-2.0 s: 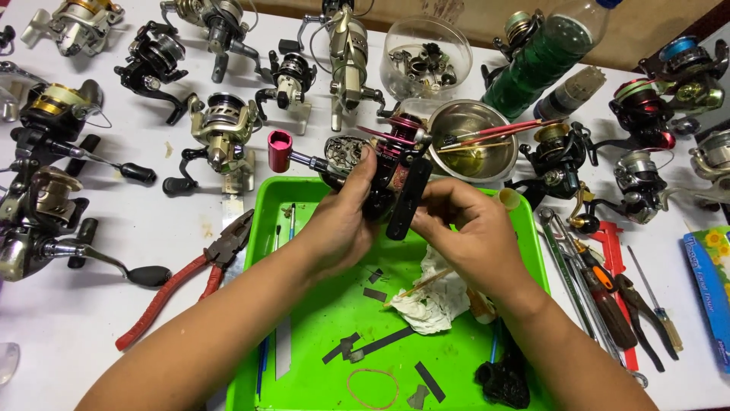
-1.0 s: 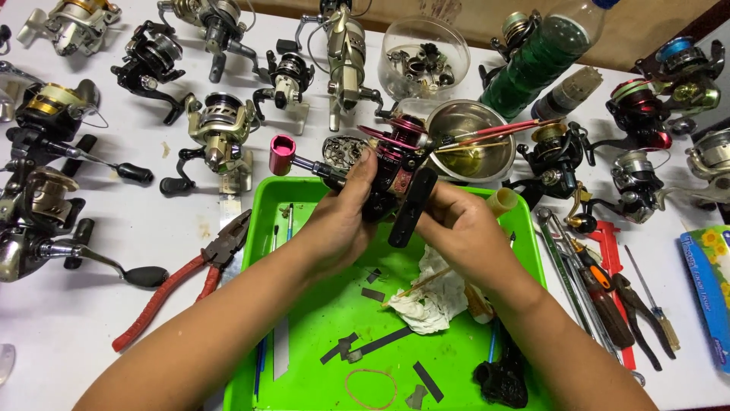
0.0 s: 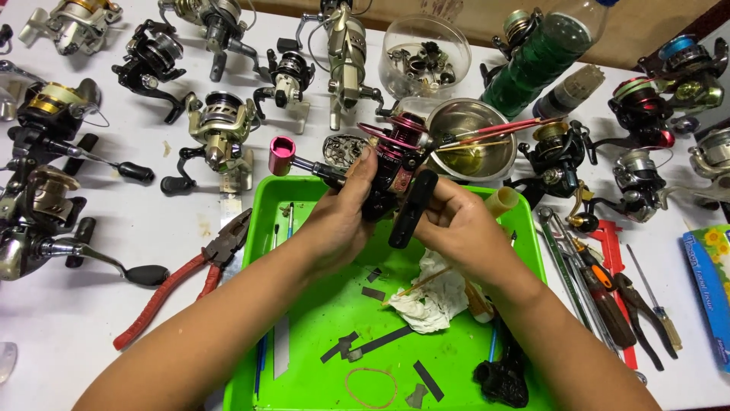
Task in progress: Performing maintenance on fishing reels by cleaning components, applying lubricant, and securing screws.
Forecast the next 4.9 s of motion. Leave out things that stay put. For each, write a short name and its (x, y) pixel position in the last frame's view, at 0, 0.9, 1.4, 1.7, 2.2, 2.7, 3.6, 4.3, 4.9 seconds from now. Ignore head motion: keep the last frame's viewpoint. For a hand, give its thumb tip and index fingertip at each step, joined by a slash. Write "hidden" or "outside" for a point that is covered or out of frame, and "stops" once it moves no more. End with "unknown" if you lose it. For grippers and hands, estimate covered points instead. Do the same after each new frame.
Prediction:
right hand: (393, 208)/(401, 212) (391, 204)/(394, 207) (400, 202)/(401, 217) (408, 200)/(409, 231) (396, 201)/(399, 216) (401, 205)/(402, 209) (392, 205)/(397, 210) (396, 205)/(400, 217) (399, 209)/(406, 193)

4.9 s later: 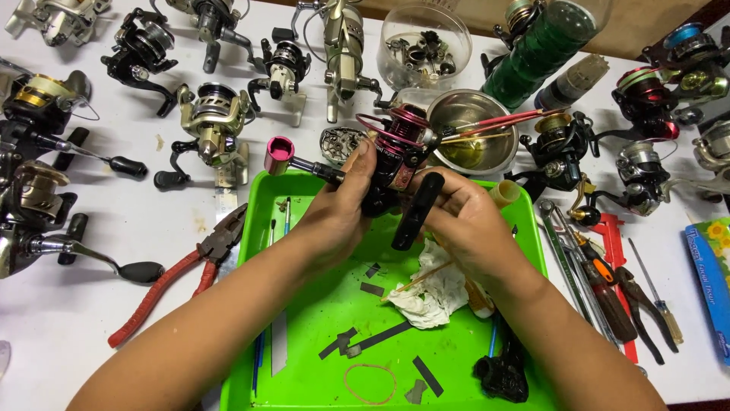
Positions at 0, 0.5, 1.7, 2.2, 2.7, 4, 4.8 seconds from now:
black and magenta fishing reel: (394, 169) (393, 168) (392, 166) (391, 167) (390, 166) (364, 143) (353, 137)
small black screw cap: hidden hidden hidden hidden hidden (437, 164) (411, 155)
left hand: (393, 127)/(392, 140) (372, 146)/(392, 140) (364, 144)/(383, 141) (372, 145)/(380, 140) (366, 145)/(384, 140) (341, 134)/(401, 133) (329, 129)/(385, 128)
right hand: (398, 204)/(405, 188) (403, 200)/(411, 185) (404, 197)/(407, 175) (401, 201)/(409, 182) (397, 199)/(407, 170) (434, 178)/(448, 136) (465, 216)/(457, 206)

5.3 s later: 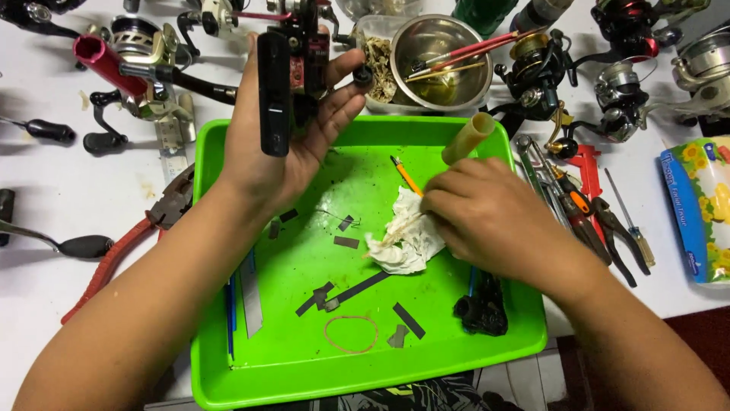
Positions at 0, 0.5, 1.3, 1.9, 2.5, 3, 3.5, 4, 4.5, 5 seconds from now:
black and magenta fishing reel: (300, 63) (300, 59) (290, 54) (283, 58) (273, 52) (277, 51) (267, 41) stops
small black screw cap: (363, 76) (358, 71) (354, 67) (353, 67) (348, 60) (344, 57) (331, 45) (329, 47) (329, 46) (322, 43)
crumpled white tissue: (407, 237) (378, 294) (374, 301) (374, 301) (374, 301) (416, 275) (408, 228) (389, 160) (318, 168) (367, 184)
thin wooden stick: (399, 232) (426, 313) (431, 313) (431, 313) (431, 313) (403, 265) (384, 231) (373, 164) (361, 178) (348, 192)
yellow screwdriver: (411, 183) (411, 183) (424, 205) (536, 220) (550, 201) stops
left hand: (259, 46)/(330, 39) (248, 40)/(324, 32) (244, 38)/(316, 28) (256, 44)/(315, 27) (250, 40)/(310, 25) (243, 35)/(303, 20) (219, 25)/(296, 14) stops
right hand: (427, 224)/(430, 213) (450, 281)/(443, 259) (433, 224)/(436, 206) (532, 239)/(533, 200) (465, 283)/(454, 252) (432, 283)/(410, 262) (447, 250)/(426, 249) (422, 170)/(416, 174) (336, 169)/(323, 168) (389, 190)/(367, 186)

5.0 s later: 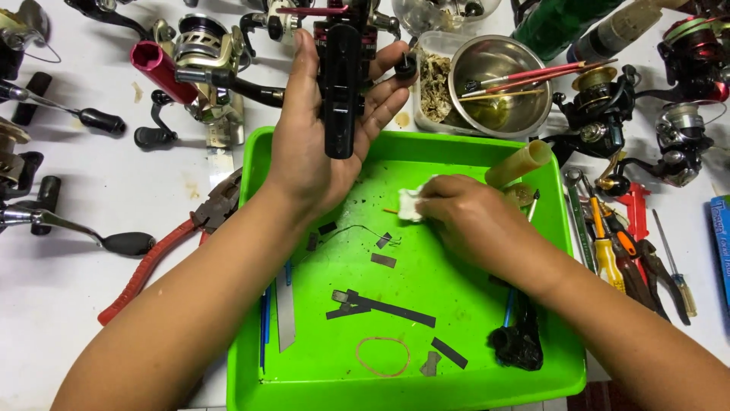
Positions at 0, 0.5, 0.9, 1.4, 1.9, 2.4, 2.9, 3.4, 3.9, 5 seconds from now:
black and magenta fishing reel: (348, 57) (345, 55) (344, 51) (332, 49) (339, 57) (338, 56) (334, 62) stops
crumpled white tissue: (412, 204) (367, 185) (377, 171) (409, 171) (512, 256) (500, 229) (511, 164) (471, 198) (466, 253) (443, 280)
thin wooden stick: (392, 211) hidden hidden hidden (483, 289) (447, 235) (482, 164) (451, 217) (444, 250) (427, 261)
left hand: (301, 40)/(381, 34) (300, 42)/(374, 35) (297, 41)/(378, 34) (288, 37)/(367, 26) (291, 42)/(369, 29) (292, 42)/(369, 33) (289, 43)/(370, 26) (291, 42)/(372, 28) (290, 39)/(366, 33) (295, 40)/(366, 31)
right hand: (435, 214)/(413, 208) (388, 191)/(378, 189) (402, 185)/(386, 177) (422, 184)/(409, 164) (522, 245)/(508, 232) (522, 233)/(519, 220) (533, 177)/(528, 167) (491, 195)/(486, 196) (488, 257)/(473, 246) (483, 270)/(476, 258)

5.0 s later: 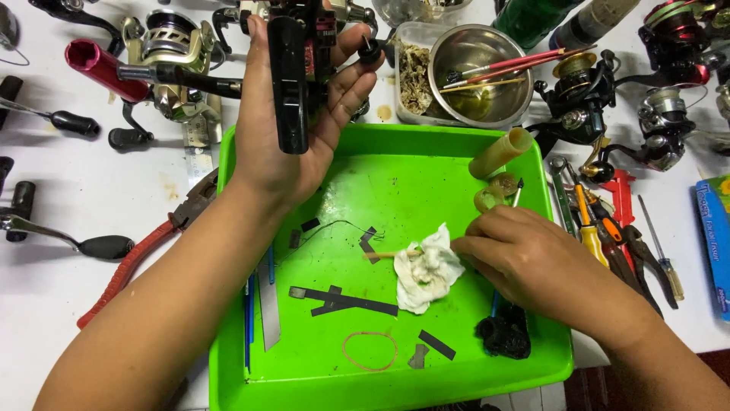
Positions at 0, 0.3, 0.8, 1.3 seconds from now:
crumpled white tissue: (427, 271) (451, 302) (493, 273) (501, 255)
thin wooden stick: (411, 252) (446, 278) (543, 280) (637, 281)
right hand: (465, 258)/(458, 247) (498, 277)/(495, 266) (576, 304)/(588, 287) (672, 297)/(697, 259)

